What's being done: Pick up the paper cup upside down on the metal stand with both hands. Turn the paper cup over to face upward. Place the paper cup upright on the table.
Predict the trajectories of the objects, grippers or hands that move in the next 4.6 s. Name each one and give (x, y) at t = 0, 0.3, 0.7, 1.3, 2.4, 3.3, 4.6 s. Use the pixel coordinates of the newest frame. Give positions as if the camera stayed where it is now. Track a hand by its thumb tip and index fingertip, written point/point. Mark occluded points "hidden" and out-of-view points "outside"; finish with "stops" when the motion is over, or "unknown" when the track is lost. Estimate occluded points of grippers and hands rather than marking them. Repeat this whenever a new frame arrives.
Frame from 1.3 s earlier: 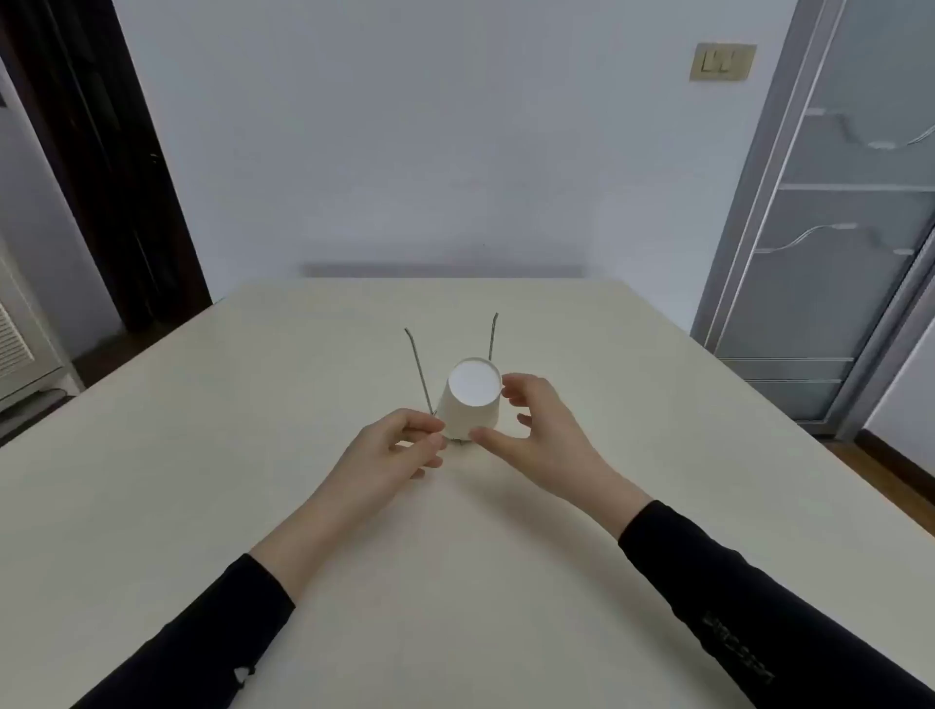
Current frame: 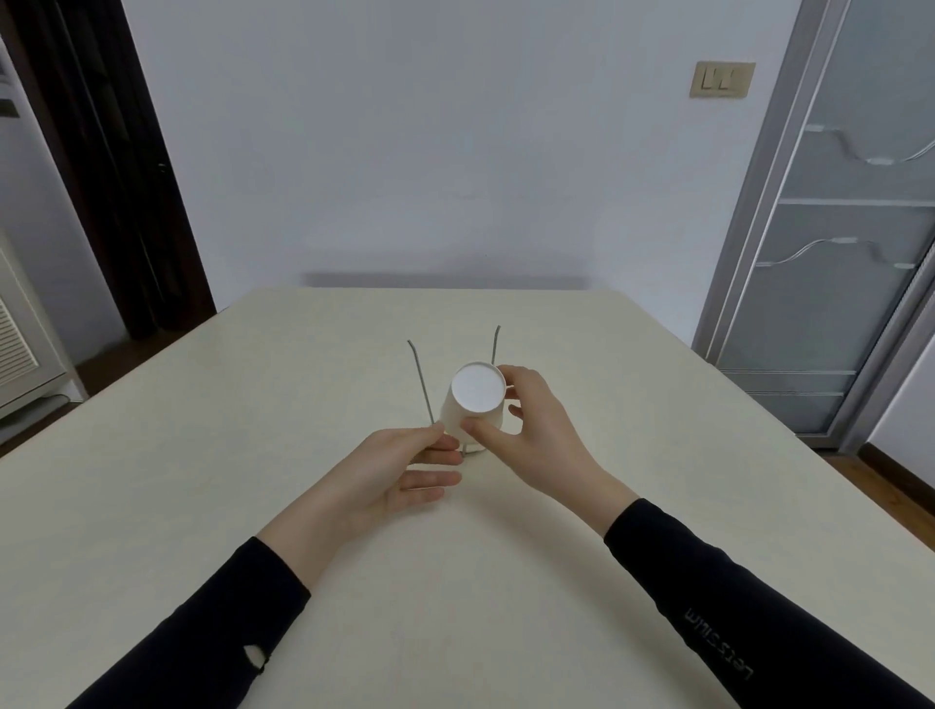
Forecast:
white paper cup: (475, 403) (473, 398) (472, 404) (478, 414) (488, 442) (488, 456) (489, 481)
left hand: (445, 426)/(460, 448) (438, 393)/(470, 438) (451, 393)/(475, 441) (461, 407)/(480, 447) (474, 444)/(489, 454) (477, 466)/(478, 431) (476, 512)/(473, 459)
right hand: (467, 421)/(482, 377) (469, 424)/(483, 368) (478, 445)/(482, 378) (487, 469)/(492, 390) (514, 436)/(497, 448) (512, 466)/(500, 439) (506, 510)/(502, 462)

